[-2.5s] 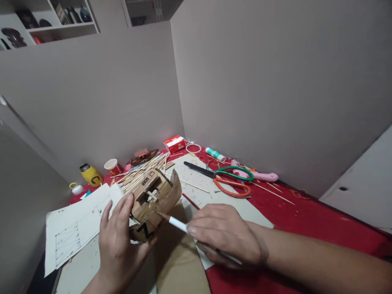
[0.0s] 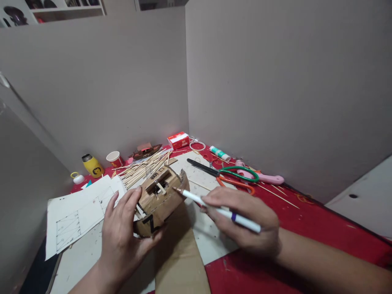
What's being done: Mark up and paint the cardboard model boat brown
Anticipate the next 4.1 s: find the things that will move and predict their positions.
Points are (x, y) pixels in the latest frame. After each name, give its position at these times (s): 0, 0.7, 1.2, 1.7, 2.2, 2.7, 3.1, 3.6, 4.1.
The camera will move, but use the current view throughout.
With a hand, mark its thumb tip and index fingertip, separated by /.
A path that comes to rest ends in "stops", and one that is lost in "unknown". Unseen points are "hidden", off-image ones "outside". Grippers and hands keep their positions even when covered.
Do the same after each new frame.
cardboard model boat: (159, 201) (172, 209) (174, 211) stops
white-handled paintbrush: (216, 209) (218, 182) (216, 177) (217, 183) (220, 174) (219, 177) (217, 187) (226, 182) (226, 178)
left hand: (155, 221)/(142, 191) (160, 230)/(154, 195) (160, 230)/(154, 196) (159, 230)/(153, 196) (160, 230)/(154, 196) (161, 232)/(152, 196) (161, 233)/(152, 197) (161, 233)/(154, 196) (158, 232)/(154, 197)
right hand: (212, 210)/(204, 201) (215, 174)/(210, 183) (217, 170)/(211, 178) (216, 172)/(210, 182) (219, 169)/(214, 178) (217, 175)/(214, 178) (220, 183)/(214, 182) (226, 182)/(219, 180) (227, 179)/(221, 178)

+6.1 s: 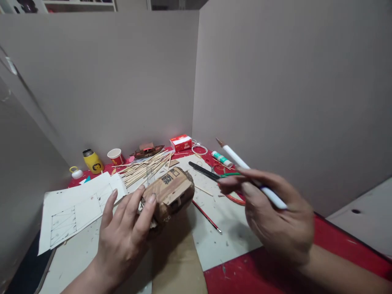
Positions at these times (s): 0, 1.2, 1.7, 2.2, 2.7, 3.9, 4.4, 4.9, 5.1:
cardboard model boat: (167, 196) (175, 207) (185, 179) (175, 201) (167, 209) (176, 230) (172, 225) stops
white-handled paintbrush: (249, 172) (200, 179) (222, 160) (208, 179) (204, 191) (206, 203) (206, 216) (211, 215) (207, 219)
left hand: (149, 218)/(154, 201) (154, 221)/(167, 209) (162, 226)/(155, 198) (170, 221)/(174, 199) (146, 200)/(163, 199) (158, 212)/(175, 211) (155, 210)/(168, 210) stops
right hand: (248, 186)/(241, 170) (198, 217)/(187, 181) (198, 199)/(211, 156) (189, 224)/(199, 175) (196, 237)/(195, 190) (219, 206)/(204, 197) (220, 224)/(201, 208) (217, 226)/(198, 212) (215, 225)/(199, 217)

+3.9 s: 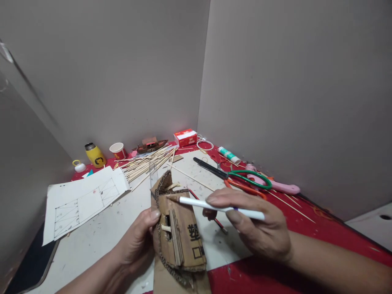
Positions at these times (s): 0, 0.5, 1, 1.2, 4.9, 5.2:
cardboard model boat: (179, 230) (175, 225) (174, 222) (174, 223) hidden hidden
white-handled paintbrush: (215, 207) (214, 221) (220, 220) (215, 223) (200, 206) (205, 215)
left hand: (160, 211)/(178, 210) (157, 209)/(171, 209) (158, 210)/(172, 207) (157, 209)/(170, 206) unknown
right hand: (229, 211)/(213, 200) (230, 229)/(210, 213) (226, 232)/(206, 217) (223, 230)/(206, 222) (209, 212)/(194, 205) (214, 219)/(199, 212)

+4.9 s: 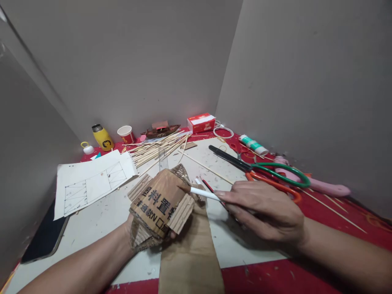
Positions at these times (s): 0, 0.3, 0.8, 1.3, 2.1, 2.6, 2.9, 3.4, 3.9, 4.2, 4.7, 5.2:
cardboard model boat: hidden hidden hidden (153, 186) (151, 138) (156, 104) (124, 100) (108, 95) (115, 92) (113, 89) (122, 89) (129, 91)
white-handled paintbrush: (220, 198) (230, 211) (240, 219) (262, 208) (266, 197) (292, 152) (213, 161) (201, 121) (212, 127) hidden hidden hidden
right hand: (231, 206)/(214, 197) (240, 216)/(223, 208) (241, 230)/(226, 227) (270, 217)/(260, 204) unknown

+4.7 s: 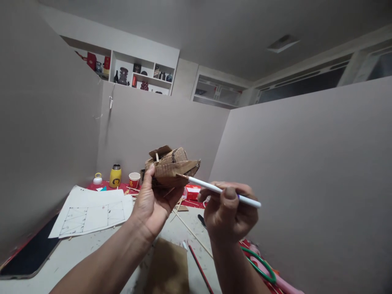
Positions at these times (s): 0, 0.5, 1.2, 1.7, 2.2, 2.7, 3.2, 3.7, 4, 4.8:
cardboard model boat: (171, 167) (175, 169) (176, 170) (175, 170) (174, 169) (173, 168) (171, 167) (171, 166) (171, 166) (160, 161)
white-handled paintbrush: (217, 189) (223, 193) (236, 187) (244, 191) (255, 187) (257, 188) (287, 184) (240, 184) (235, 182) (242, 179)
left hand: (155, 165)/(165, 166) (158, 166)/(169, 168) (160, 167)/(169, 167) (158, 166)/(167, 166) (158, 166)/(169, 165) (157, 164)/(170, 165) (155, 164)/(166, 164) (153, 163)/(168, 164) (154, 163)/(168, 165) (154, 159)/(153, 155)
right hand: (234, 184)/(228, 186) (238, 187)/(232, 190) (244, 180)/(237, 185) (248, 188)/(242, 190) (263, 185)/(255, 187) (261, 184)/(256, 186) (296, 189)/(291, 185) (259, 183)/(239, 179) (252, 177)/(236, 178) (261, 183)/(247, 178)

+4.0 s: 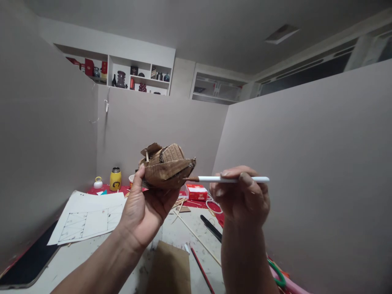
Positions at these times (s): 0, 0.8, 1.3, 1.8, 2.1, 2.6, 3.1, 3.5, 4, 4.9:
cardboard model boat: (165, 167) (152, 162) (151, 161) (169, 168) (174, 172) (172, 170) (177, 181) (180, 184) stops
white-handled paintbrush: (226, 180) (234, 177) (245, 183) (219, 172) (222, 169) (226, 174) (228, 179) (234, 173) (233, 184) (228, 190)
left hand: (146, 165)/(162, 166) (144, 160)/(145, 156) (169, 173)/(149, 155) (181, 186)/(166, 162) (182, 187)/(167, 163) (178, 188)/(161, 165) (184, 192)/(173, 172) (187, 194)/(176, 175) (186, 195)/(176, 175) (183, 195)/(173, 173)
right hand: (244, 174)/(227, 176) (253, 180)/(237, 175) (250, 186)/(244, 179) (220, 175)/(217, 169) (226, 172)/(221, 167) (233, 174)/(227, 169) (233, 176)/(228, 171) (235, 175)/(233, 171) (233, 181)/(234, 178) (226, 190)/(224, 184)

